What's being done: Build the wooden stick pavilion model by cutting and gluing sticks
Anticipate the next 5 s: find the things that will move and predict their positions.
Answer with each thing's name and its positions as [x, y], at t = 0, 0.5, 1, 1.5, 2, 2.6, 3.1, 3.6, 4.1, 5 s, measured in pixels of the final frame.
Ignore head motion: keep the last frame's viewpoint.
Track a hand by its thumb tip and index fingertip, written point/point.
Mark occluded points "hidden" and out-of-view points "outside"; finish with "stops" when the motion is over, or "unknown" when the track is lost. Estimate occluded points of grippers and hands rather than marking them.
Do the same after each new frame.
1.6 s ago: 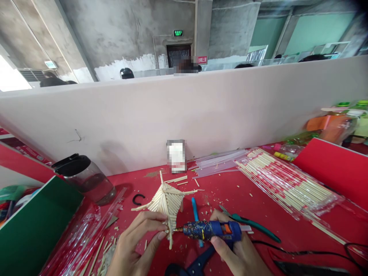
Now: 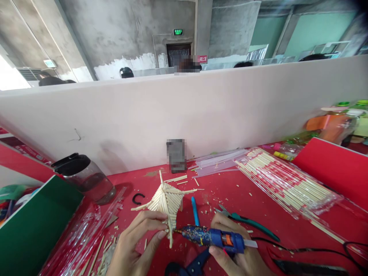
wooden stick pavilion model: [166, 201] [166, 202] [166, 201] [165, 204] [161, 208] [161, 205] [161, 206] [161, 208] [162, 207] [163, 205]
blue hot glue gun: [215, 238] [217, 237] [219, 243] [237, 187] [227, 190] stops
left hand: [163, 231]/[168, 233] [162, 231]/[167, 233] [162, 230]/[167, 233] [163, 230]/[167, 236] [162, 231]/[166, 239] [161, 231]/[167, 239] [160, 231]/[164, 238] [165, 239]/[170, 245] [167, 236]/[171, 240] [172, 234]/[174, 239]
right hand: [211, 243]/[221, 254] [211, 239]/[222, 250] [218, 250]/[219, 247] [239, 198]/[239, 197] [228, 191]/[226, 182] [194, 166]/[181, 154] [191, 184]/[187, 183] [172, 242]/[171, 245] [175, 238]/[173, 240] [184, 242]/[182, 248]

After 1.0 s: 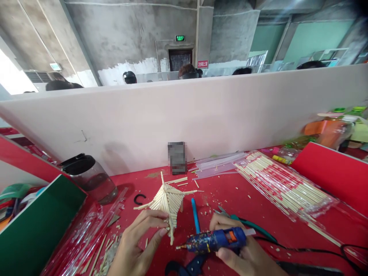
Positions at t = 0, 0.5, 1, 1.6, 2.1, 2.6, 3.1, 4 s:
blue hot glue gun: [217, 240] [236, 188] [227, 192] stops
left hand: [164, 228]/[168, 231] [165, 227]/[169, 234] [163, 229]/[167, 237] [163, 229]/[168, 236] [161, 228]/[166, 235] [167, 236]/[172, 241] [169, 232]/[172, 237] [173, 231]/[175, 236]
right hand: [217, 247]/[218, 245] [238, 199]/[238, 199] [228, 193]/[225, 184] [194, 168]/[181, 156] [192, 185]/[187, 184] [173, 238]/[172, 241] [176, 235]/[174, 237] [184, 238]/[183, 245]

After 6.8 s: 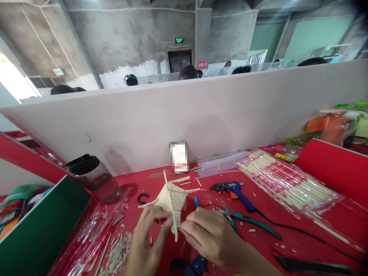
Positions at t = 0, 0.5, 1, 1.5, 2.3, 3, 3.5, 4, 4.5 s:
thin wooden stick: hidden hidden hidden hidden [146, 262] [152, 266] [155, 268] [160, 268] [179, 258]
dark blue pipe cutter: [194, 266] [194, 266] [194, 266] [194, 266] [194, 266] [194, 266] [193, 271] [199, 268] [192, 275]
left hand: [169, 221]/[171, 220] [169, 220]/[171, 221] [167, 219]/[169, 219] [168, 217]/[169, 238] [163, 220]/[156, 237] [144, 245]/[151, 246] [157, 267]/[157, 264] [165, 266]/[158, 258] outside/[166, 274]
right hand: [185, 227]/[183, 233] [184, 225]/[184, 234] [189, 224]/[188, 231] [184, 225]/[185, 230] [191, 214]/[188, 219] [197, 220]/[198, 223] [192, 262]/[188, 259] outside [183, 259]/[179, 265]

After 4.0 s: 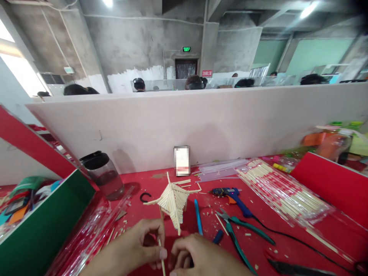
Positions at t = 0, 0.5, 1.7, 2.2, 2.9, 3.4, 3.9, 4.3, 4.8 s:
thin wooden stick: [162, 259] [180, 253] [199, 218] [197, 211] [185, 215] [191, 223] [190, 221] [186, 224] [184, 224]
left hand: [167, 258]/[161, 251] [167, 273]/[167, 266] [159, 212]/[159, 208] [172, 217]/[167, 227] [170, 219]/[176, 211] [161, 211]/[165, 209] [159, 210]/[163, 208] [161, 210]/[165, 210] [161, 210]/[165, 212]
right hand: outside [184, 253]/[180, 258] [189, 226]/[186, 223] [185, 208]/[181, 212] [177, 233]/[170, 232] [180, 225]/[171, 225] [190, 222]/[180, 219] [184, 226]/[181, 225] [182, 226]/[179, 228]

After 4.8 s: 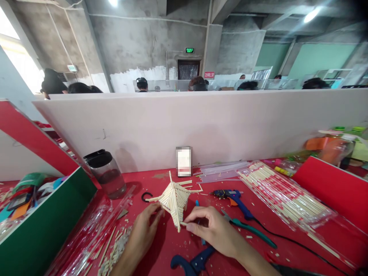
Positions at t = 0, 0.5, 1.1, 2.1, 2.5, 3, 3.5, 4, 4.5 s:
left hand: [163, 210]/[167, 212] [163, 211]/[167, 208] [162, 213]/[166, 212] [162, 213]/[166, 213] [162, 214]/[167, 212] [162, 214]/[166, 213] [163, 213]/[166, 214] [171, 250]/[173, 258] [196, 239]/[192, 248]

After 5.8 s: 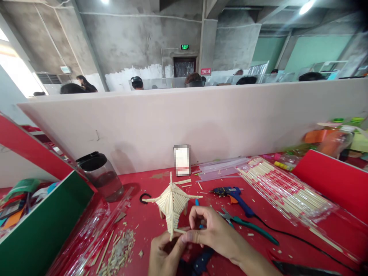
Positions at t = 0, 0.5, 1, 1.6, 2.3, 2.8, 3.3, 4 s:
light blue pen: [197, 203] [197, 203] [197, 203] [200, 221] [198, 206] [199, 203] [198, 206] [219, 209]
thin wooden stick: [182, 232] [183, 233] [187, 236] stops
right hand: [180, 238]/[193, 229] [190, 241]/[192, 230] [201, 219]/[202, 220] [197, 222]/[204, 225] [204, 211]/[201, 204] [207, 208]/[203, 205] [202, 207]/[198, 207] [203, 218]/[203, 216]

